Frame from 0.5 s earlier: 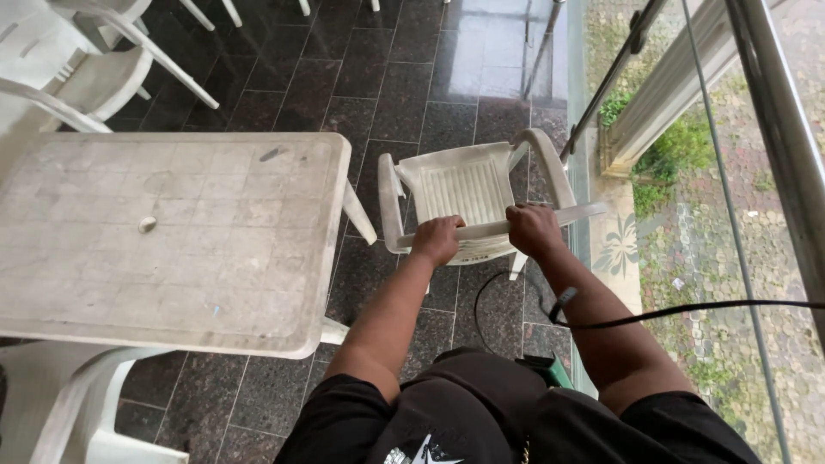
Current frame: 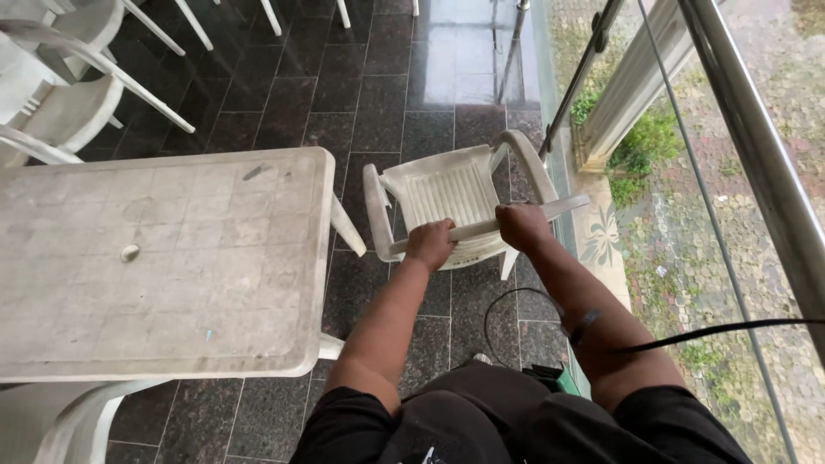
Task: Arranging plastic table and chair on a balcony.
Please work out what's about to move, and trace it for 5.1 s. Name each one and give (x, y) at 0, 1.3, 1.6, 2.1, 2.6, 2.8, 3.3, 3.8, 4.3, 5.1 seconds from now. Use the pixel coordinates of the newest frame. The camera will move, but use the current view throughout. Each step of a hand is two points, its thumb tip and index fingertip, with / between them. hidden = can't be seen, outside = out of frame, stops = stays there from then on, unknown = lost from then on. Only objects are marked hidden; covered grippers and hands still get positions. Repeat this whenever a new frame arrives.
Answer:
white plastic armchair: (449, 204) (422, 276) (421, 277) (434, 282) (445, 293) (449, 312) (454, 354) (447, 366) (433, 366) (428, 359)
left hand: (456, 241)/(452, 230) (429, 321)/(426, 310) (428, 322)/(425, 312) (428, 319)/(423, 316) (437, 328)/(425, 322) (444, 355)/(431, 348) (450, 415)/(427, 404) (446, 422)/(425, 409) (436, 422)/(422, 407) (430, 417)/(419, 405)
right hand: (503, 217)/(502, 222) (481, 306)/(476, 311) (481, 312)/(476, 315) (482, 312)/(478, 314) (488, 318)/(488, 319) (494, 345)/(490, 346) (499, 402)/(494, 401) (484, 401)/(488, 403) stops

